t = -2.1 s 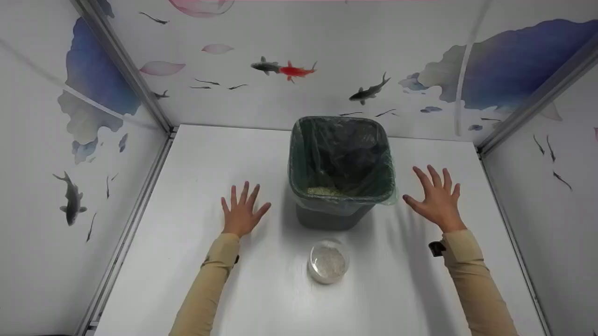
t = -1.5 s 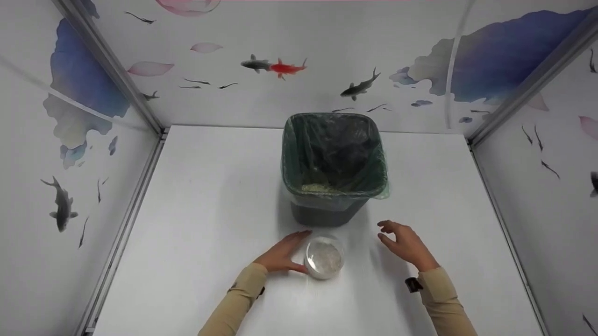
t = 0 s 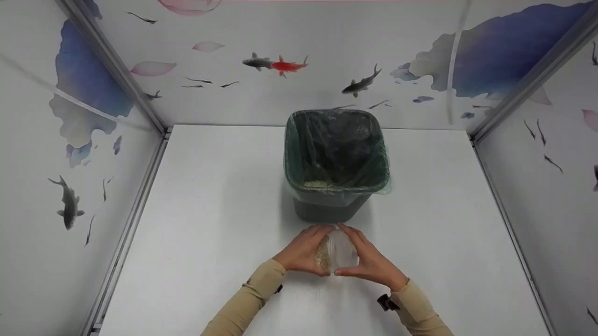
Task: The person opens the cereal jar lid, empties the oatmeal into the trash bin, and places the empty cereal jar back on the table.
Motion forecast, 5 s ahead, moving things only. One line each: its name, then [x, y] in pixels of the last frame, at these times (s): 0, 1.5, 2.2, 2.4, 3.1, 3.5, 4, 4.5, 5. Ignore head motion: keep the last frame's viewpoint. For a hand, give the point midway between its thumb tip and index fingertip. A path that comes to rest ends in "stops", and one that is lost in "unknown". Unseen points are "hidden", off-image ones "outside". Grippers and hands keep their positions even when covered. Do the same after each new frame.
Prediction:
clear plastic cereal jar: [324, 252] [322, 253] [319, 247] [319, 247] [319, 247] [319, 253] [315, 249] [311, 246] [304, 242]
clear round jar lid: [343, 250] [337, 254] [334, 244] [335, 245] [336, 243] [335, 253] [352, 246] [376, 237] [389, 228]
left hand: [336, 251] [334, 252] [326, 245] [330, 246] [329, 246] [329, 253] [317, 248] [313, 246] [306, 244]
right hand: [341, 248] [334, 259] [341, 230] [341, 229] [332, 241] [334, 259] [352, 253] [375, 238] [388, 229]

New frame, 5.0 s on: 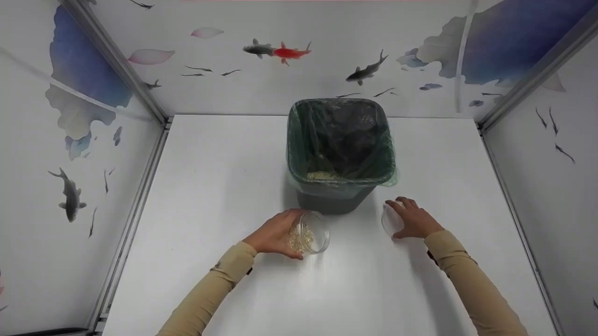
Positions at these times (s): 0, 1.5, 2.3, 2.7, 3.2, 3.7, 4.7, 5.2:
clear plastic cereal jar: [307, 233] [297, 220] [290, 213] [292, 209] [293, 209] [294, 203] [280, 173] [277, 162]
left hand: [310, 236] [299, 221] [292, 216] [293, 211] [295, 212] [296, 205] [281, 176] [279, 165]
right hand: [393, 220] [401, 187] [391, 140] [391, 142] [394, 147] stops

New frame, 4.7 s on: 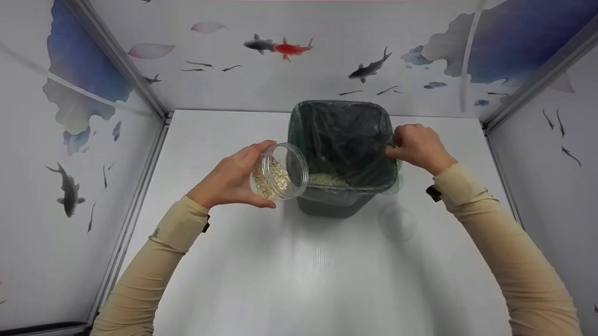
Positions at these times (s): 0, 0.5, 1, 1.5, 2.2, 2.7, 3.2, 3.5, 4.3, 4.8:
clear plastic cereal jar: [278, 173] [276, 161] [282, 152] [282, 132] [283, 122] [285, 122] [287, 123] [290, 120] [292, 121] [295, 121]
left hand: [280, 176] [277, 165] [283, 155] [286, 138] [289, 126] [292, 125] [294, 126] [298, 125] stops

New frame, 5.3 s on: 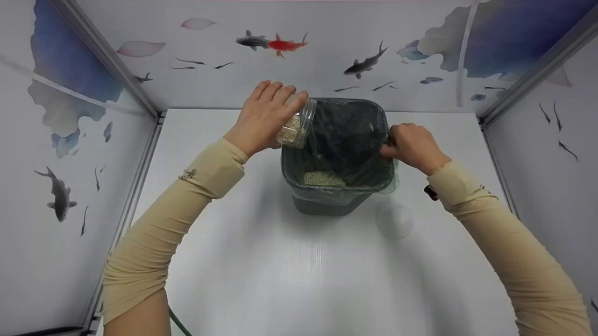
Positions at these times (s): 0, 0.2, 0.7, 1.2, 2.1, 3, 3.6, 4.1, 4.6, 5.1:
clear plastic cereal jar: [292, 120] [292, 120] [297, 125] [300, 125] [308, 126] [313, 131] [314, 132] [312, 132] [309, 131] [307, 129]
left hand: [299, 123] [301, 123] [303, 126] [306, 120] [313, 117] [319, 125] [321, 126] [319, 129] [314, 133] [311, 134]

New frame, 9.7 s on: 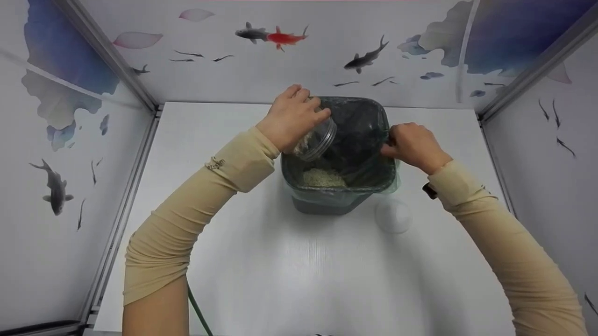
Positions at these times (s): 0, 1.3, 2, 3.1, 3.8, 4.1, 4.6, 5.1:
left hand: [315, 128] [321, 125] [325, 124] [326, 126] [329, 123] [329, 118] [333, 122] [339, 128]

